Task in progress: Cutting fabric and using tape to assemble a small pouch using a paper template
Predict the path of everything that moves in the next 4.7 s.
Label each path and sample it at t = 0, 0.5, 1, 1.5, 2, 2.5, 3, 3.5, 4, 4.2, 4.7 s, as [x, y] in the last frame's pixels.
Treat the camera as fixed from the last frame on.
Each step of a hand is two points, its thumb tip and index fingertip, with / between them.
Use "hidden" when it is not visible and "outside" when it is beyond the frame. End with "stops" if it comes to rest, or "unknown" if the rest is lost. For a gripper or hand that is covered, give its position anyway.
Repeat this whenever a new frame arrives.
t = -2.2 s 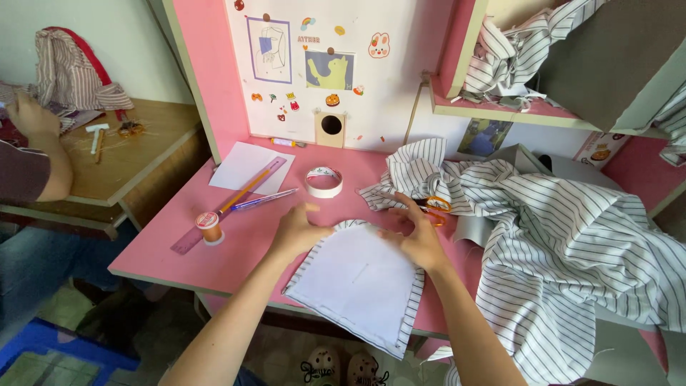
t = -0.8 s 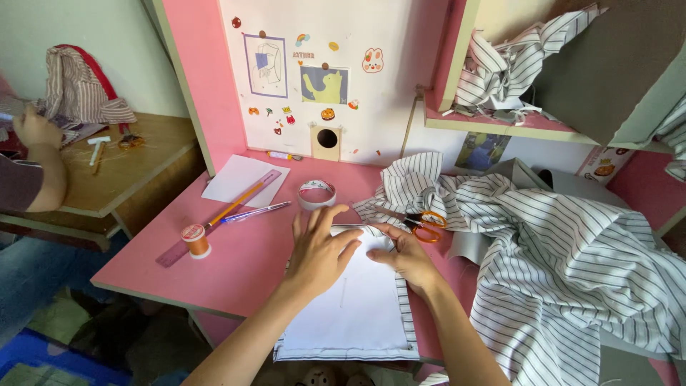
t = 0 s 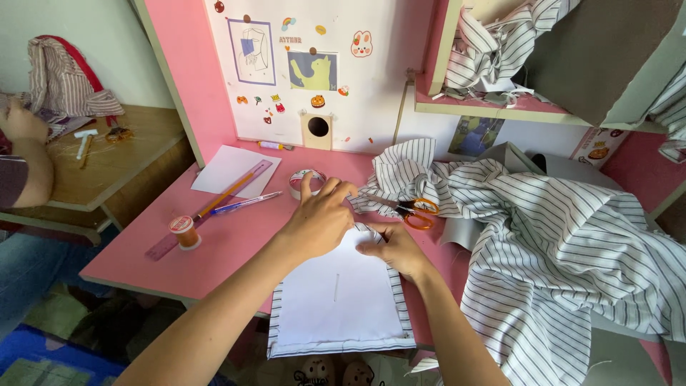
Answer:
arched striped fabric panel with white paper backing: [339, 288] [338, 289] [338, 286] [340, 281] [338, 279] [334, 282] [334, 287] [334, 287] [336, 285] [339, 279] [342, 239]
left hand: [348, 223]/[345, 224] [347, 224]/[346, 223] [349, 222]/[344, 224] [329, 208]/[326, 213] [327, 214]/[335, 206] [363, 224]/[369, 223] [351, 234]/[351, 244] [356, 234]/[348, 249] [358, 229]/[353, 239] [364, 199]/[359, 211] [523, 7]/[521, 33]
right hand: [359, 251]/[354, 231] [358, 250]/[354, 230] [359, 248]/[356, 228] [356, 244]/[356, 224] [357, 239]/[362, 216] [355, 240]/[363, 236] [360, 247]/[362, 239] [356, 248]/[358, 240] [356, 246]/[358, 239] [356, 239]/[355, 223] [358, 234]/[361, 224]

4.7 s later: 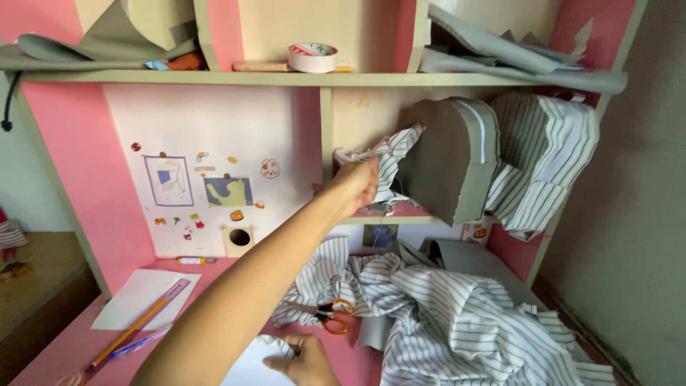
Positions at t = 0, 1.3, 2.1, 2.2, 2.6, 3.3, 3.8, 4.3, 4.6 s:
arched striped fabric panel with white paper backing: [249, 370] outside outside outside outside outside outside outside outside
left hand: [371, 152]/[372, 171] [256, 361]/[269, 343] [258, 364]/[271, 347] [258, 365]/[271, 347] [258, 366]/[271, 347] [257, 369]/[270, 364] [238, 385]/[253, 338] [235, 385]/[250, 354] [234, 385]/[251, 360]
right hand: [265, 361]/[271, 346] [255, 370]/[273, 341] [260, 380]/[271, 354] [261, 380]/[271, 355] [264, 381]/[269, 359] [258, 384]/[269, 355] [262, 384]/[264, 358] [266, 380]/[269, 341] [250, 385]/[261, 342]

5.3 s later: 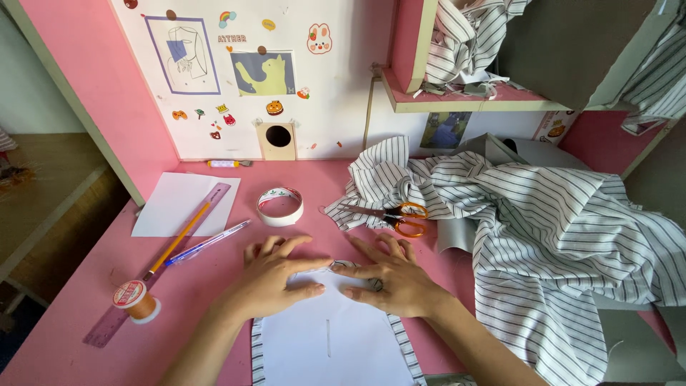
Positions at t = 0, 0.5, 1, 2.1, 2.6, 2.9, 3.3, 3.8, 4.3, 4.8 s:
arched striped fabric panel with white paper backing: [329, 335] [328, 336] [324, 334] [344, 342] [346, 341] [345, 344] [349, 348] [339, 313] [334, 336] [339, 322]
left hand: [323, 289]/[332, 265] [325, 290]/[337, 273] [310, 281]/[297, 253] [329, 306]/[333, 264] [332, 301]/[334, 275] [335, 303]/[341, 266] [338, 319]/[326, 270] [321, 264]/[319, 248] [335, 267]/[344, 272] [314, 256]/[316, 262]
right hand: [345, 294]/[333, 270] [343, 296]/[337, 261] [352, 294]/[346, 252] [351, 316]/[343, 269] [346, 313]/[340, 279] [362, 273]/[356, 249] [369, 267]/[362, 259] [365, 268]/[360, 242] [359, 291]/[353, 285] [367, 272]/[360, 264]

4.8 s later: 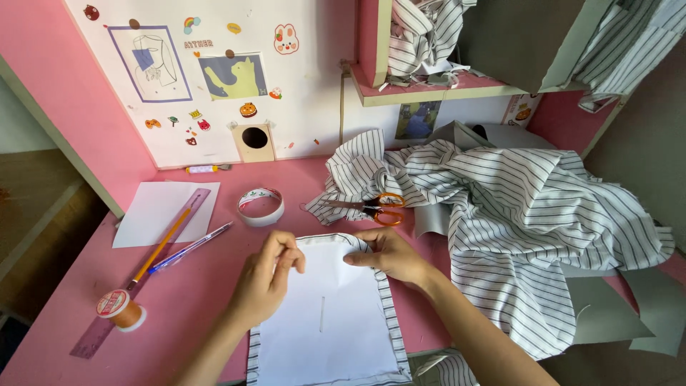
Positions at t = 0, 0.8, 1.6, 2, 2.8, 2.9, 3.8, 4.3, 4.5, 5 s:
arched striped fabric panel with white paper backing: [323, 312] [339, 281] [327, 273] [326, 272] [254, 241] [250, 241] [253, 291] [260, 289] [257, 289] [251, 289]
large crumpled striped fabric: [527, 220] [527, 220] [527, 220] [527, 220] [527, 220] [527, 220] [490, 226] [491, 229] [499, 227] [524, 214]
left hand: [291, 250]/[294, 256] [362, 222]/[358, 227] [505, 0]/outside [366, 357]/[394, 305] [163, 257]/[185, 242] [162, 260]/[191, 240] [178, 293]/[98, 291] [269, 300]/[242, 261] [271, 296]/[235, 252] [276, 296]/[256, 253]
right hand: [345, 261]/[339, 255] [355, 237]/[352, 217] [355, 237]/[357, 204] [362, 226]/[372, 199] [463, 270]/[479, 230] [464, 291]/[482, 241] [438, 265]/[431, 236] [533, 288]/[537, 266] [558, 269]/[553, 245] [535, 230]/[531, 220]

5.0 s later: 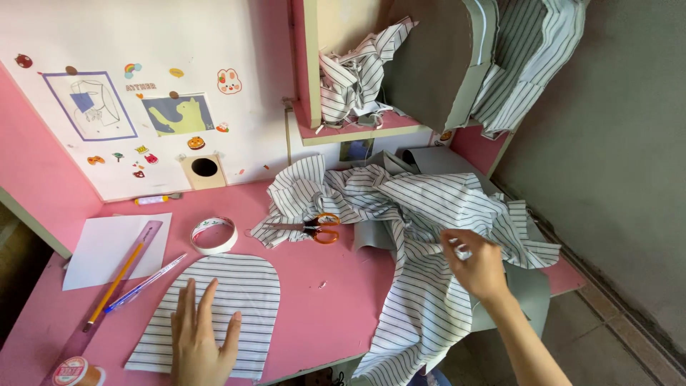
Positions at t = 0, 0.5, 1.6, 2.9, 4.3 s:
arched striped fabric panel with white paper backing: [214, 313] [208, 315] [224, 312] [227, 323] [238, 332]
left hand: [238, 316]/[217, 282] [272, 332]/[253, 289] [295, 360]/[217, 294] [293, 352]/[225, 295] [239, 307]/[213, 272]
right hand: [442, 242]/[440, 234] [316, 214]/[313, 191] [249, 258]/[238, 249] [223, 297]/[220, 258] [249, 310]/[250, 273]

